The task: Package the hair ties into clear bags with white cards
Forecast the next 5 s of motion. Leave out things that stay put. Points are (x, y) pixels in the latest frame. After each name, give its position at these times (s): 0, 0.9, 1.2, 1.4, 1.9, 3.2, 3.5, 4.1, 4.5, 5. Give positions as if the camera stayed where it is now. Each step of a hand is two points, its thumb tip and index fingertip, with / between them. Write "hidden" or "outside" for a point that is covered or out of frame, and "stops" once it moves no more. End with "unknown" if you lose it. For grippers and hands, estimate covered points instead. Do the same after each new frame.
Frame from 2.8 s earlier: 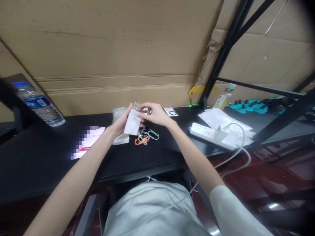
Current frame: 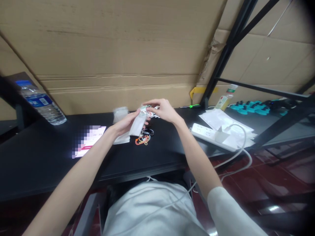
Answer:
teal hair tie: (145, 111) (138, 110) (138, 109) (138, 108) (137, 114) (139, 125) (139, 125) (139, 126) stops
left hand: (141, 110)/(149, 117) (134, 104)/(144, 106) (129, 101)/(148, 105) (130, 102)/(147, 106) (132, 101)/(147, 107) (131, 100)/(154, 107) (129, 100)/(151, 107) (129, 100)/(150, 107) (140, 106)/(151, 114) (141, 108)/(141, 112)
right hand: (146, 109)/(142, 106) (138, 106)/(137, 102) (141, 106)/(138, 102) (140, 107)/(138, 103) (141, 108)/(137, 107) (131, 110)/(147, 102) (137, 119)/(145, 110) (137, 119)/(144, 110) (135, 95)/(136, 89) (145, 113)/(143, 105)

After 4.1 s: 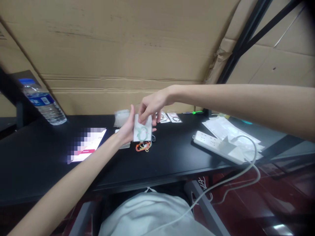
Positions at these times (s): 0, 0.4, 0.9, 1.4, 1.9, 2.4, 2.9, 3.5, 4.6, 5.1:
clear bag with white card: (143, 128) (142, 127) (141, 129) (143, 128) (143, 128) (143, 126) (144, 126) (141, 119) (146, 113) (143, 117)
teal hair tie: (142, 133) (141, 134) (140, 134) (143, 131) (143, 132) (143, 130) (144, 128) (143, 121) (146, 116) hidden
left hand: (132, 104)/(154, 112) (143, 110)/(154, 119) (144, 113)/(143, 116) (144, 116)/(142, 117) (145, 118)/(145, 119) (140, 118)/(142, 116) (140, 117)/(142, 113) (135, 113)/(134, 108) (127, 123)/(121, 116) (123, 122)/(124, 114)
right hand: (140, 125)/(148, 115) (139, 100)/(141, 94) (148, 118)/(146, 110) (147, 115)/(146, 116) (148, 115)/(146, 117) (147, 118)/(145, 118) (148, 116)/(145, 115) (148, 122)/(145, 116) (149, 119)/(147, 115) (146, 119)/(146, 116)

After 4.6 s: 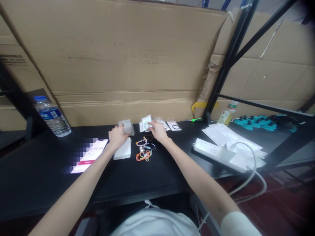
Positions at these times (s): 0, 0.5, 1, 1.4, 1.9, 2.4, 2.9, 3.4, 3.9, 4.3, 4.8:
clear plastic bag: (127, 127) (128, 128) (136, 128) (139, 126) (137, 128) (139, 128) (138, 129) (139, 132) (140, 135) (140, 138) (138, 137)
right hand: (150, 128)/(147, 124) (147, 128)/(146, 125) (143, 127)/(140, 122) (144, 124)/(144, 119) (141, 125)/(144, 125) (140, 125)/(141, 125) (140, 126)/(139, 127) (137, 137)/(135, 137) (137, 134)/(141, 139) (136, 146)/(136, 146) (138, 141)/(135, 141)

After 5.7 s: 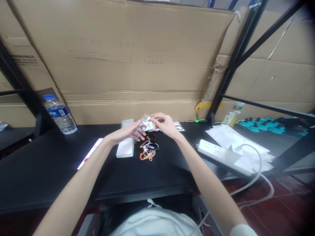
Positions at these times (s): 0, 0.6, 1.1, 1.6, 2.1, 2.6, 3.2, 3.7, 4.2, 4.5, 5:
clear plastic bag: (140, 128) (139, 125) (142, 126) (143, 133) (142, 133) (142, 133) (140, 131) (136, 125) (128, 123) (126, 122) (142, 187)
dark brown hair tie: (152, 137) (152, 137) (153, 128) (155, 119) (149, 124) (149, 125) (142, 125) (146, 104) (154, 139) stops
left hand: (141, 121)/(146, 128) (138, 116)/(144, 123) (141, 118)/(145, 125) (145, 124)/(149, 129) (146, 123)/(150, 130) (145, 121)/(153, 131) (135, 115)/(151, 125) (128, 112)/(144, 118) (118, 108)/(135, 112) (114, 107)/(132, 111) (124, 109)/(134, 116)
right hand: (151, 119)/(150, 121) (156, 136)/(156, 137) (154, 126)/(153, 126) (157, 114)/(155, 114) (151, 118)/(151, 119) (151, 120)/(153, 120) (144, 120)/(142, 119) (151, 101)/(149, 100) (154, 131)/(153, 133) (130, 138)/(137, 137) (132, 141)/(137, 138)

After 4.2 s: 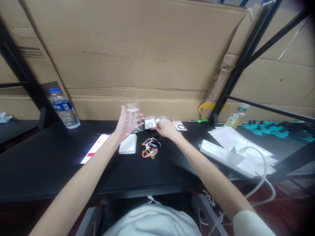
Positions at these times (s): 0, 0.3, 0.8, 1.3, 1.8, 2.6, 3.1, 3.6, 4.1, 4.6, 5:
clear plastic bag: (133, 119) (132, 119) (146, 183) (146, 183) (146, 183) (152, 160) (147, 128) (145, 132) stops
white card: (128, 144) (128, 144) (130, 142) (132, 140) (134, 139) (141, 122) (166, 100) (156, 108) (156, 107) (154, 111) (157, 106)
left hand: (123, 104)/(139, 109) (118, 103)/(136, 108) (128, 106)/(138, 113) (154, 152)/(144, 143) (151, 183)/(156, 166) (148, 141)/(147, 142) (142, 117)/(142, 117) (142, 114)/(146, 118) (148, 127)/(146, 114) (148, 122)/(147, 114) (148, 121)/(145, 115)
right hand: (156, 129)/(155, 131) (133, 135)/(139, 134) (134, 138)/(140, 135) (138, 136)/(141, 133) (136, 136)/(141, 132) (141, 123)/(144, 121) (170, 99)/(171, 98) (158, 107)/(161, 105) (159, 107)/(162, 105) (158, 111)/(161, 109) (161, 107)/(165, 104)

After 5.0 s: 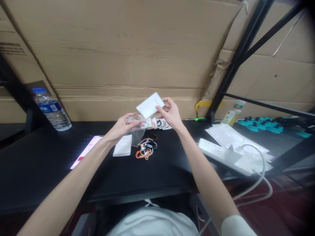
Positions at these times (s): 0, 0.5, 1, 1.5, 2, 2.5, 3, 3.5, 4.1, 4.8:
white card: (150, 106) (149, 105) (149, 111) (150, 110) (149, 112) (146, 118) (144, 122) (145, 122) (140, 120) (141, 123)
left hand: (143, 122)/(140, 115) (142, 122)/(139, 121) (144, 124)/(140, 122) (144, 124)/(142, 121) (143, 124)/(140, 119) (144, 125)/(140, 119) (143, 127)/(140, 126) (140, 124)/(150, 127) (138, 121)/(144, 122) (138, 125)/(145, 122)
right hand: (155, 106)/(160, 103) (154, 105)/(159, 102) (155, 114)/(154, 99) (156, 113)/(155, 100) (155, 114)/(155, 102) (153, 120)/(150, 108) (148, 121)/(148, 116) (148, 122)/(146, 113) (141, 121)/(140, 120) (143, 125)/(141, 128)

